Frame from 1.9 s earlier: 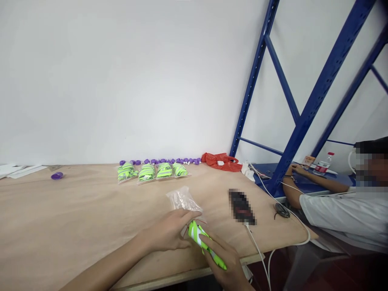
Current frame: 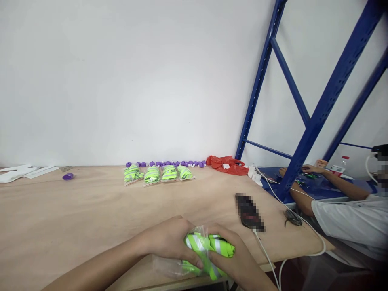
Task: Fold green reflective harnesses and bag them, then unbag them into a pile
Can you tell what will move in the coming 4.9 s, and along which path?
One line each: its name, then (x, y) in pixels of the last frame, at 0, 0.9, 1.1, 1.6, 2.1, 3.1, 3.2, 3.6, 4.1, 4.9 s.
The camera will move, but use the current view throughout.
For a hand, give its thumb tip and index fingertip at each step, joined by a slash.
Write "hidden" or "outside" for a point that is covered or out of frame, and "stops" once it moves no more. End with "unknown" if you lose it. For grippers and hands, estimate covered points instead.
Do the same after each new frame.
green reflective harness: (207, 251) (195, 266) (191, 261) (183, 240) (184, 241) (184, 240) (184, 240) (193, 240) stops
clear zip plastic bag: (179, 259) (189, 263) (186, 260) (183, 236) (184, 237) (184, 235) (184, 235) (193, 234) (193, 235) (193, 238)
left hand: (202, 274)/(198, 255) (200, 283)/(202, 256) (198, 276)/(200, 242) (192, 229)/(192, 212) (193, 233)/(194, 217) (185, 217)/(186, 213) (185, 215)/(186, 212) (176, 210)/(184, 210) (178, 209)/(177, 213) (181, 213)/(180, 217)
right hand: (211, 256)/(202, 241) (197, 257)/(191, 252) (199, 256)/(189, 240) (195, 238)/(186, 224) (191, 242)/(182, 236) (203, 216)/(201, 206) (202, 217)/(201, 216) (208, 213)/(206, 219) (211, 214)/(210, 216) (207, 218)/(209, 222)

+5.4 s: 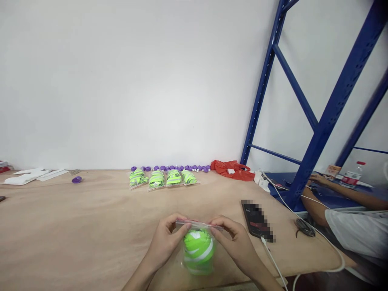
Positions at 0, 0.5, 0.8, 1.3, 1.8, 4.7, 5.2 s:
green reflective harness: (198, 250) (199, 251) (198, 251) (200, 254) (200, 251) (207, 179) (207, 179)
clear zip plastic bag: (198, 247) (199, 248) (198, 249) (200, 251) (200, 248) (208, 180) (208, 180)
left hand: (192, 223)/(192, 226) (197, 226)/(196, 229) (197, 227)/(196, 229) (201, 228)/(202, 232) (190, 224)/(188, 231) unknown
right hand: (209, 225)/(208, 230) (204, 227)/(204, 231) (205, 229)/(205, 232) (202, 228)/(202, 234) (203, 226)/(203, 232) (208, 196)/(207, 184) (202, 205)/(198, 199)

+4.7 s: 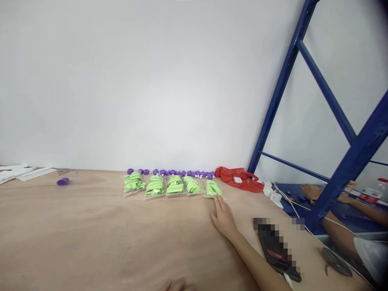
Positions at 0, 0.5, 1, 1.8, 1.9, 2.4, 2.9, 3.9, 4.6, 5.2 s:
green reflective harness: (213, 189) (213, 189) (213, 189) (213, 189) (213, 189) (212, 192) (192, 208) (194, 208) (191, 207) (190, 207)
clear zip plastic bag: (213, 191) (213, 191) (213, 191) (213, 191) (213, 191) (211, 194) (189, 209) (192, 209) (190, 209) (189, 209)
right hand: (214, 210)/(213, 195) (207, 223)/(203, 214) (207, 222)/(202, 214) (212, 212)/(208, 208) (216, 207)/(213, 200) (217, 204)/(214, 207) (189, 221)/(188, 227) (192, 222)/(191, 227) (194, 222)/(193, 226) (192, 222)/(190, 228)

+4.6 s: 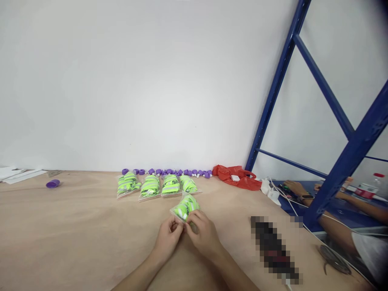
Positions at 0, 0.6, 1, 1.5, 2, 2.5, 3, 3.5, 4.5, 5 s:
green reflective harness: (186, 208) (185, 207) (184, 208) (186, 213) (186, 212) (187, 213) (189, 204) (180, 211) (188, 221) (216, 199)
clear zip plastic bag: (185, 209) (184, 209) (183, 210) (188, 217) (186, 212) (186, 212) (188, 203) (185, 211) (189, 222) (173, 208)
left hand: (185, 221)/(182, 228) (184, 222)/(181, 227) (183, 224)/(181, 228) (185, 227)/(182, 235) (187, 225)/(184, 235) (190, 231)/(187, 240) (186, 225)/(189, 222) (170, 205)/(173, 204) (174, 210)/(178, 209) (160, 200)/(158, 200)
right hand: (189, 223)/(188, 227) (187, 223)/(185, 229) (188, 225)/(185, 230) (194, 214)/(195, 220) (192, 225)/(185, 211) (189, 228)/(186, 202) (192, 213)/(191, 200) (194, 210)/(199, 204) (190, 225)/(185, 212) (221, 200)/(220, 197)

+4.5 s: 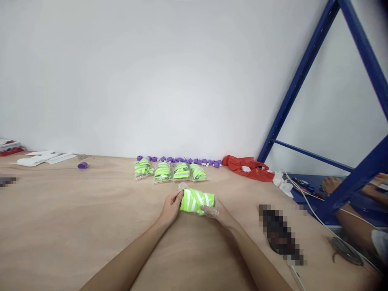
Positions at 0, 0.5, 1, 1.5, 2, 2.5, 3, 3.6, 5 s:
green reflective harness: (198, 202) (225, 186) (227, 187) (216, 189) (198, 199) (193, 200) (188, 198) (193, 218) (192, 244)
clear zip plastic bag: (199, 204) (184, 192) (187, 194) (191, 194) stops
left hand: (185, 192)/(189, 192) (172, 183)/(170, 183) (179, 198)/(173, 179) (187, 197)/(190, 191) (183, 192)/(189, 200) (184, 193)/(188, 187) (184, 193)/(180, 184) (171, 210)/(171, 206) (153, 190)/(150, 191)
right hand: (200, 205)/(195, 195) (230, 187)/(229, 185) (240, 184)/(236, 183) (225, 187)/(221, 185) (204, 202)/(202, 187) (202, 204)/(209, 178) unknown

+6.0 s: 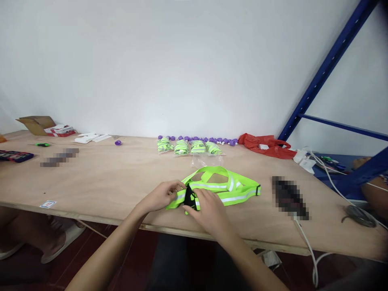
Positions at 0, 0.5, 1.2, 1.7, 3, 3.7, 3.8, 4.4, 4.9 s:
green reflective harness: (215, 188) (205, 187) (208, 188) (215, 190) (274, 159) (278, 158) stops
clear zip plastic bag: (207, 161) (207, 161) (207, 161) (207, 161) (242, 170) (238, 156) (238, 153) (244, 147) (244, 147)
green reflective harness in clear bag: (213, 149) (213, 149) (213, 149) (213, 149) (213, 149) (219, 145) (218, 139) (220, 153) (208, 171)
left hand: (173, 193)/(184, 188) (187, 204)/(192, 198) (205, 216)/(210, 199) (168, 149)/(166, 149) (229, 175)/(233, 175) (223, 146)/(221, 141) (220, 136)/(217, 132) (208, 150)/(205, 154) (210, 162)/(205, 167)
right hand: (190, 204)/(193, 193) (200, 210)/(193, 204) (215, 215)/(207, 204) unknown

